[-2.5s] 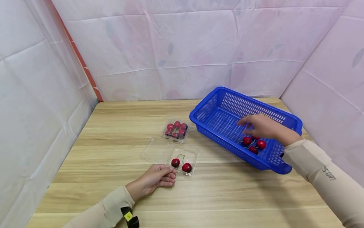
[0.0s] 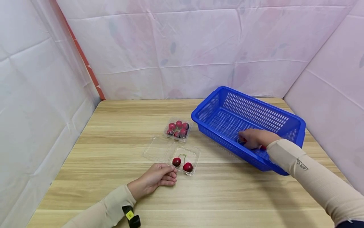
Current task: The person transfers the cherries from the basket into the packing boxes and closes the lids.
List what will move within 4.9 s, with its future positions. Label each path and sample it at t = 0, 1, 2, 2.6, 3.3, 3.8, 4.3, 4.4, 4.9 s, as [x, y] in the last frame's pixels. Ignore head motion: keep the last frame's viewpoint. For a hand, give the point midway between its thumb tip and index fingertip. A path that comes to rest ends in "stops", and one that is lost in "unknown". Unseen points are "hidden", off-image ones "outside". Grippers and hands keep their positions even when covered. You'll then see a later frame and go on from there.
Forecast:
pair of red cherries: hidden [246, 140] [237, 134] [236, 129] [238, 126] [224, 133] [209, 139] [206, 142] [195, 149]

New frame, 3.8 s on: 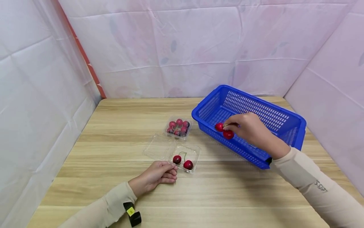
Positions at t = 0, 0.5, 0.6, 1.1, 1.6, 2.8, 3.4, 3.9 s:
pair of red cherries: [224, 131] [209, 137] [206, 139] [195, 147] [191, 151] hidden [187, 156] [190, 159]
right hand: [233, 128] [216, 135] [212, 137] [200, 145] [195, 149] [188, 155] [189, 151] [193, 156]

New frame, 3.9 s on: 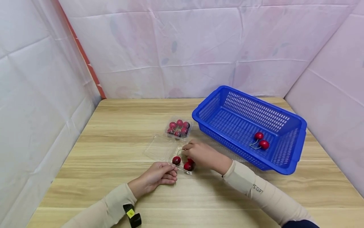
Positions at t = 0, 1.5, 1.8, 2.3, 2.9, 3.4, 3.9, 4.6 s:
pair of red cherries: [261, 141] [261, 141] [261, 141] [261, 141] [261, 141] [261, 141] [262, 144] [250, 138]
right hand: [193, 157] [224, 127] [241, 128] [253, 130] [261, 138] [266, 137] [265, 137] [262, 140]

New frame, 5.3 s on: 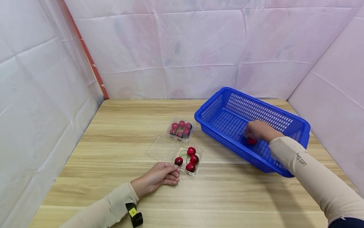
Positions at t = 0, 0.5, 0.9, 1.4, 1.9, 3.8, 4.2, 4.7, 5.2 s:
pair of red cherries: [250, 139] [243, 137] [241, 138] [240, 135] [242, 133] [219, 134] [205, 141] [189, 151] [183, 154]
right hand: [255, 137] [248, 133] [245, 131] [246, 129] [245, 128] [222, 130] [209, 139] [193, 147] [188, 149]

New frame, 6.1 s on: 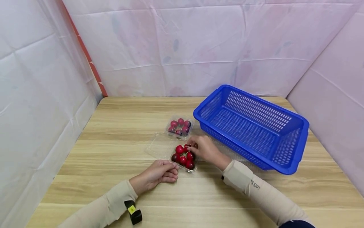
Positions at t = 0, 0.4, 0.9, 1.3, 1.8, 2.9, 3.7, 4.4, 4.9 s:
left hand: [183, 170] [183, 170] [184, 170] [182, 179] [157, 143] [152, 141] [161, 131] [182, 151] [186, 162]
right hand: [193, 149] [190, 156] [191, 164] [198, 161] [209, 156] [204, 172] [196, 175] [197, 176] [210, 162]

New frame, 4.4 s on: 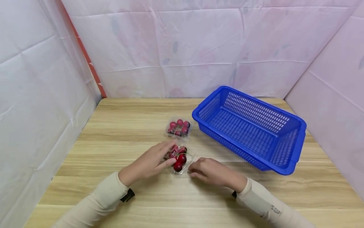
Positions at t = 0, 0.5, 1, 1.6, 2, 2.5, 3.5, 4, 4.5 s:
clear plastic clamshell box: [177, 159] [179, 159] [180, 158] [179, 158] [179, 157] [179, 155] [174, 152] stops
left hand: [181, 152] [185, 162] [184, 167] [184, 166] [185, 166] [183, 164] [167, 168] stops
right hand: [196, 176] [208, 163] [207, 156] [201, 160] [201, 160] [199, 164] [191, 164] [190, 167] unknown

